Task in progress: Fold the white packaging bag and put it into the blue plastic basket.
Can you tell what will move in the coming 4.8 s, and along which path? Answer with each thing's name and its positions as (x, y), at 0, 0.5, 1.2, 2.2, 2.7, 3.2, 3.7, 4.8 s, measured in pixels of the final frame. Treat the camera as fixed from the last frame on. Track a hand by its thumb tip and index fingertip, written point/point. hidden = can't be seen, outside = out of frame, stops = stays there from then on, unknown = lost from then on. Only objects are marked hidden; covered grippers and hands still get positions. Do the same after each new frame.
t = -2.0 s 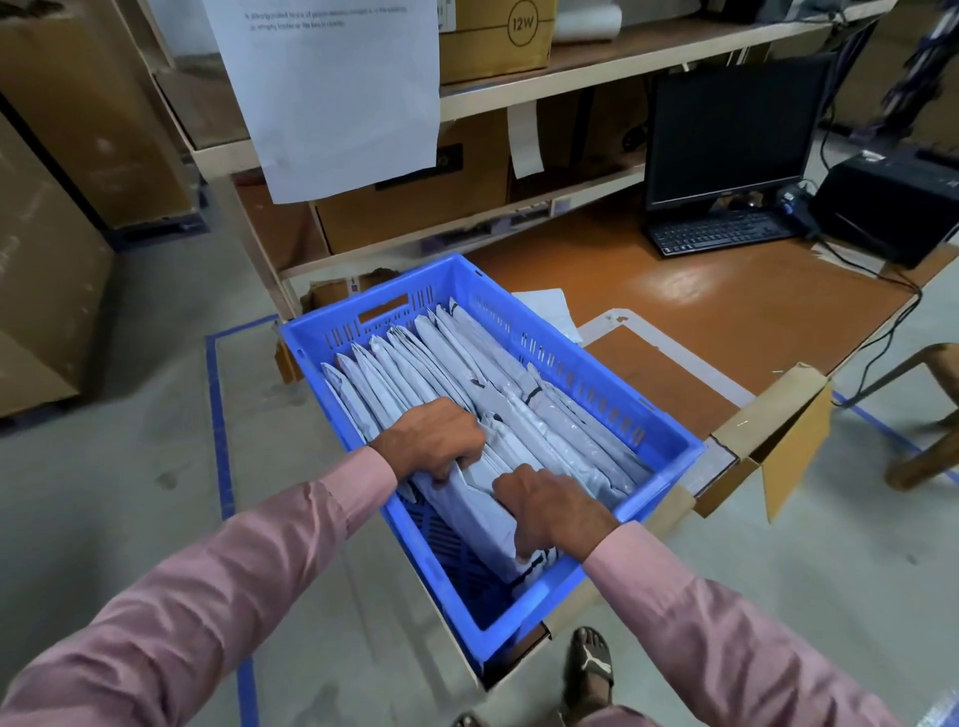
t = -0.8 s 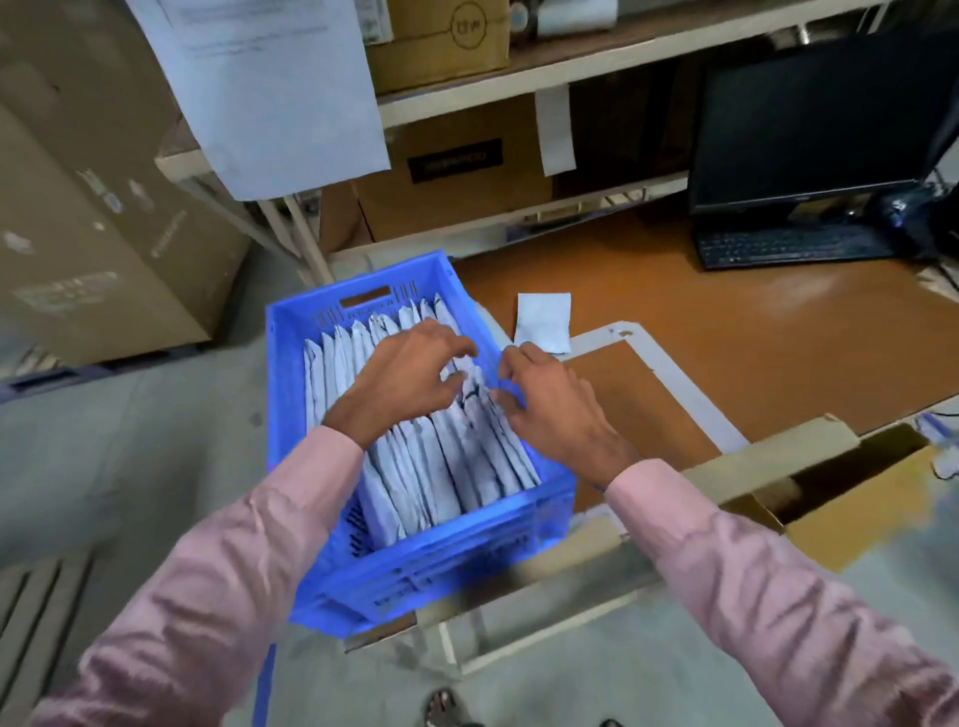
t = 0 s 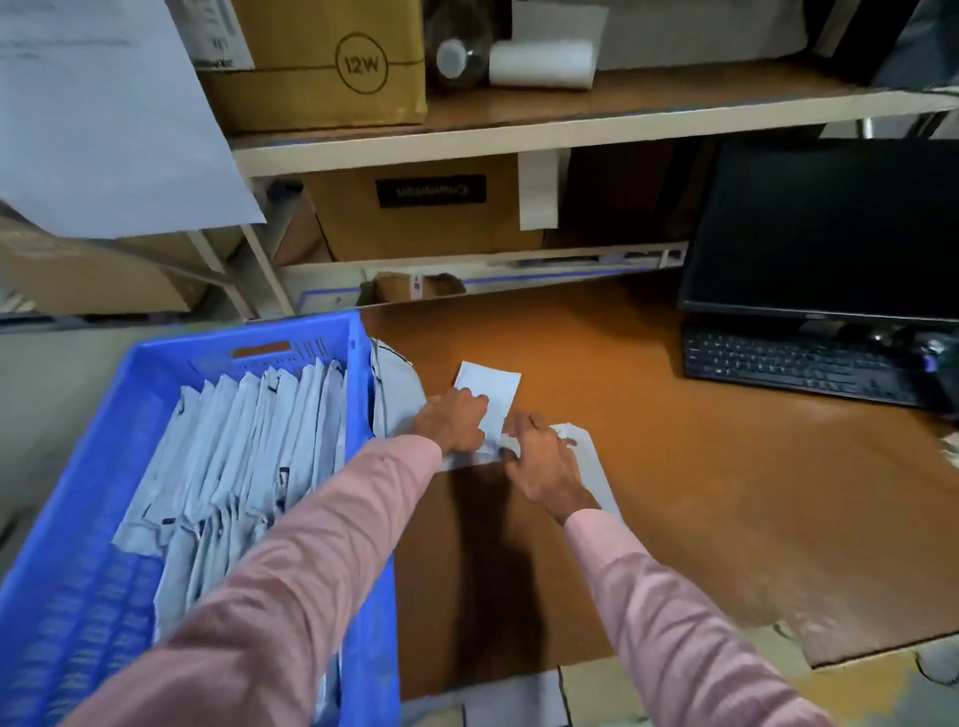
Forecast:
small white packaging bag: (485, 399) (532, 450) (589, 519) (590, 520) (593, 524) (593, 527) (592, 525) (593, 549)
left hand: (484, 431)/(478, 408) (536, 508)/(540, 463) (579, 527)/(561, 488) (582, 519)/(562, 481) (581, 524)/(566, 490) (582, 522)/(565, 490) (580, 523)/(563, 487) (553, 562)/(558, 530)
right hand: (506, 452)/(513, 428) (590, 464)/(582, 437) (611, 524)/(597, 487) (609, 516)/(592, 479) (624, 517)/(605, 486) (619, 519)/(604, 485) (620, 518)/(609, 487) (653, 545)/(634, 518)

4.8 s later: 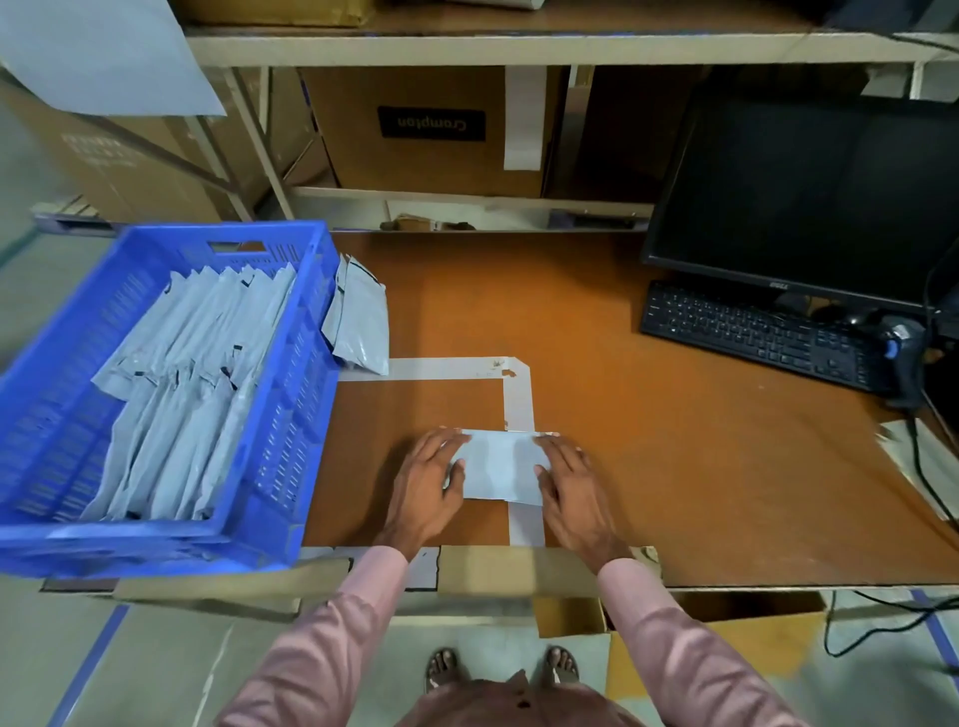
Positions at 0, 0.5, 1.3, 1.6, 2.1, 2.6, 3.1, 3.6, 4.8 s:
small white packaging bag: (501, 465) (499, 461) (498, 460) (490, 470) (448, 448) (207, 366) (52, 404) (88, 445) (115, 458)
left hand: (452, 462)/(465, 438) (482, 455)/(480, 422) (484, 454)/(480, 423) (483, 499)/(480, 439) (432, 469)/(429, 429) (173, 394)/(172, 364) outside/(9, 438) (40, 482)/(36, 476) (70, 477)/(94, 463)
right hand: (545, 463)/(539, 441) (514, 457)/(515, 426) (509, 457)/(512, 425) (510, 460)/(510, 428) (487, 445)/(455, 428) (261, 341)/(224, 334) (82, 376)/(53, 378) (125, 414)/(97, 426) (135, 443)/(131, 451)

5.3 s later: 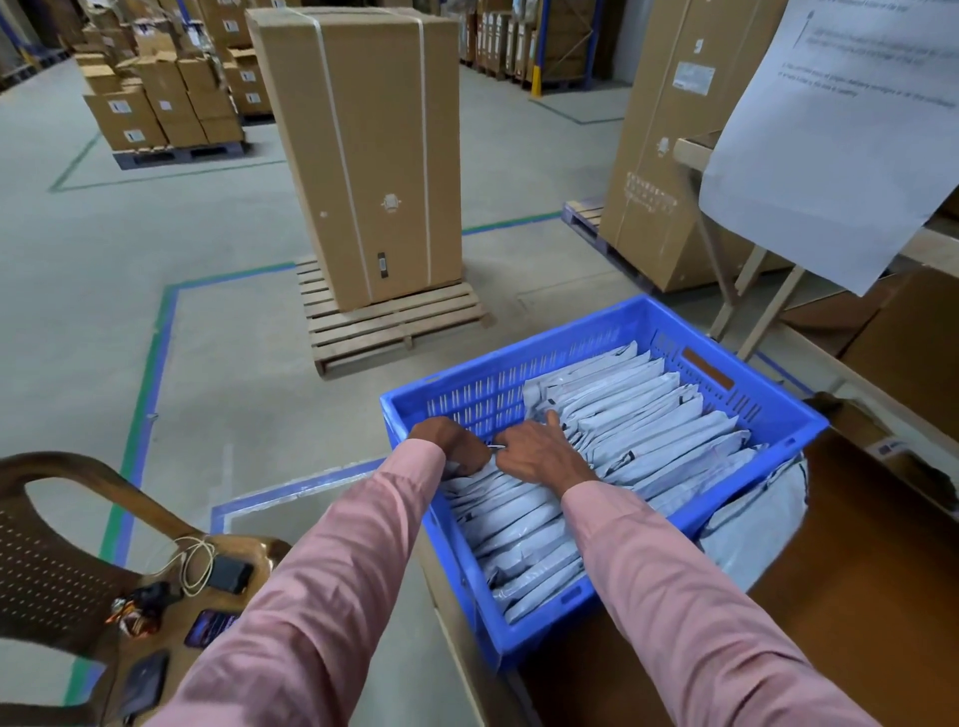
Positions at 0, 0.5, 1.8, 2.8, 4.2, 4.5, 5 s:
white packaging bag with black stripe: (758, 528) (758, 528) (752, 529) (752, 667) (733, 701) stops
left hand: (460, 469)/(456, 478) (475, 454)/(477, 461) (721, 616)/(718, 582) (685, 663)/(700, 674) (733, 689)/(738, 647) stops
right hand: (504, 454)/(505, 459) (512, 433)/(508, 433) (766, 639)/(776, 601) outside/(774, 704) (766, 720)/(770, 680) (761, 716)/(772, 674) (764, 717)/(766, 673)

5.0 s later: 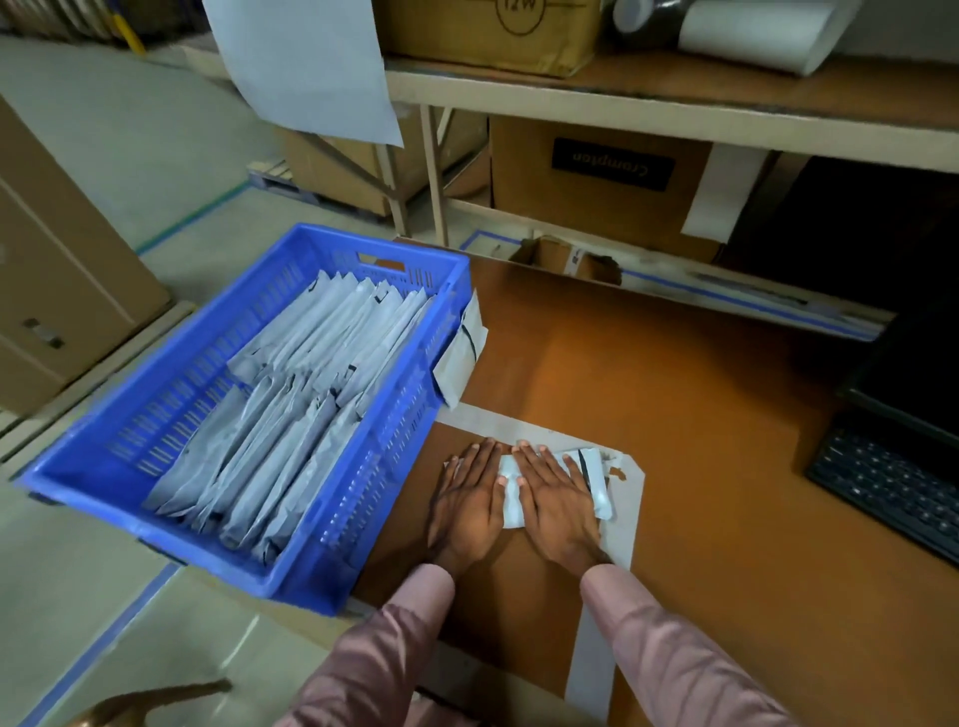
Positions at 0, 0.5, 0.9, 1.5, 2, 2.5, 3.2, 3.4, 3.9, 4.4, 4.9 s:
white packaging bag with black stripe: (523, 487) (542, 486) (542, 490) (539, 488) (513, 487) (510, 491) (524, 483) (516, 533) (518, 531) (518, 529) (526, 545)
left hand: (498, 478)/(495, 450) (533, 470)/(528, 434) (534, 475)/(529, 442) (527, 469)/(524, 439) (490, 477)/(485, 444) (487, 482)/(485, 445) (478, 511)/(501, 483) (479, 580)/(493, 541) (498, 522)/(502, 481) (500, 520)/(499, 478) (503, 535)/(517, 499)
right hand: (523, 478)/(520, 451) (563, 467)/(560, 436) (562, 471)/(558, 444) (560, 469)/(558, 439) (526, 484)/(521, 453) (525, 482)/(523, 452) (565, 502)/(548, 474) (540, 565)/(545, 536) (536, 526)/(539, 484) (533, 525)/(538, 484) (543, 543)/(556, 505)

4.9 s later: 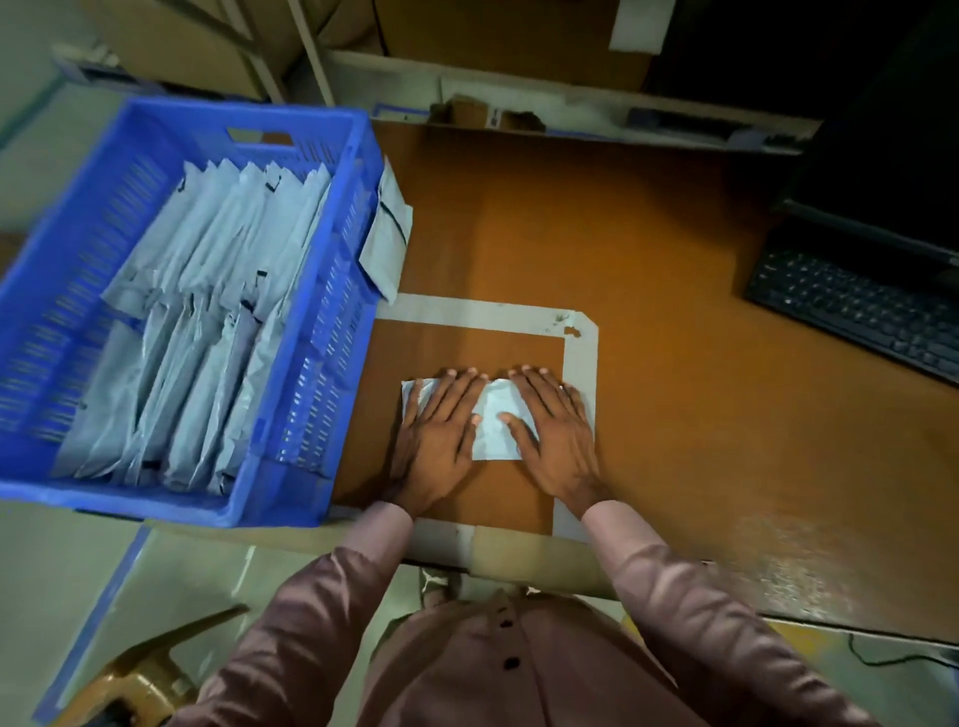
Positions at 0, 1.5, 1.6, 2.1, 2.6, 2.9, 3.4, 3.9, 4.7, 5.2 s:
white packaging bag with black stripe: (496, 418) (489, 428) (488, 428) (489, 426) (499, 438) (494, 422) (495, 417) (493, 415) (494, 433) (444, 405)
left hand: (472, 414)/(479, 377) (466, 425)/(465, 381) (466, 425)/(465, 381) (468, 424)/(470, 384) (438, 463)/(453, 410) (429, 398)/(417, 368) (471, 418)/(469, 375) (470, 417)/(472, 375) (482, 437)/(479, 393) (415, 419)/(411, 380)
right hand: (511, 412)/(518, 374) (506, 435)/(515, 391) (506, 434)/(514, 392) (503, 431)/(509, 391) (560, 476)/(560, 415) (571, 420)/(585, 382) (509, 426)/(522, 389) (508, 426)/(521, 388) (505, 436)/(521, 379) (483, 373)/(468, 345)

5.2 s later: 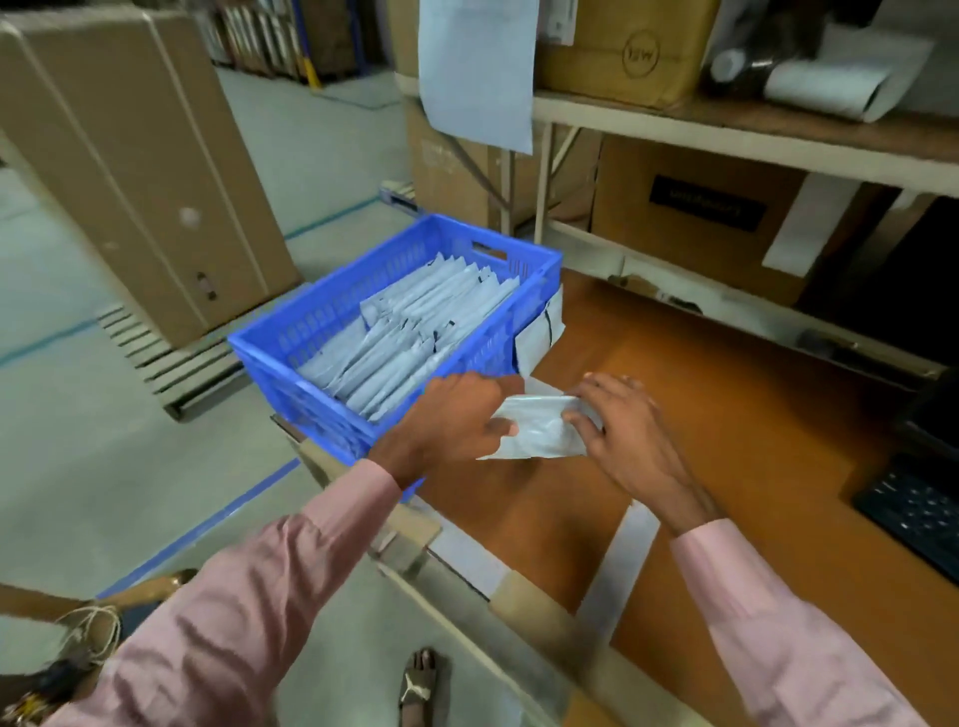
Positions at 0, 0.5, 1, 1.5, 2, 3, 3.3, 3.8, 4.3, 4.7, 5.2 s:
white packaging bag with black stripe: (535, 426) (402, 317) (341, 288) (330, 309) (342, 341) (346, 331) (346, 333) (349, 328) hidden hidden hidden
left hand: (513, 420)/(522, 396) (367, 315)/(373, 305) (300, 305)/(307, 295) (304, 334)/(303, 325) (322, 351)/(316, 349) (319, 336)/(321, 332) (315, 337)/(316, 338) (318, 326)/(319, 323) (391, 309)/(389, 284) (535, 348)/(541, 330) (551, 387)/(542, 362)
right hand: (571, 413)/(568, 393) (442, 296)/(438, 291) (378, 274)/(366, 269) (359, 295)/(344, 289) (370, 325)/(353, 325) (366, 310)/(351, 310) (365, 314)/(352, 316) (367, 310)/(354, 307) (439, 288)/(429, 280) (580, 352)/(574, 341) (601, 407)/(603, 388)

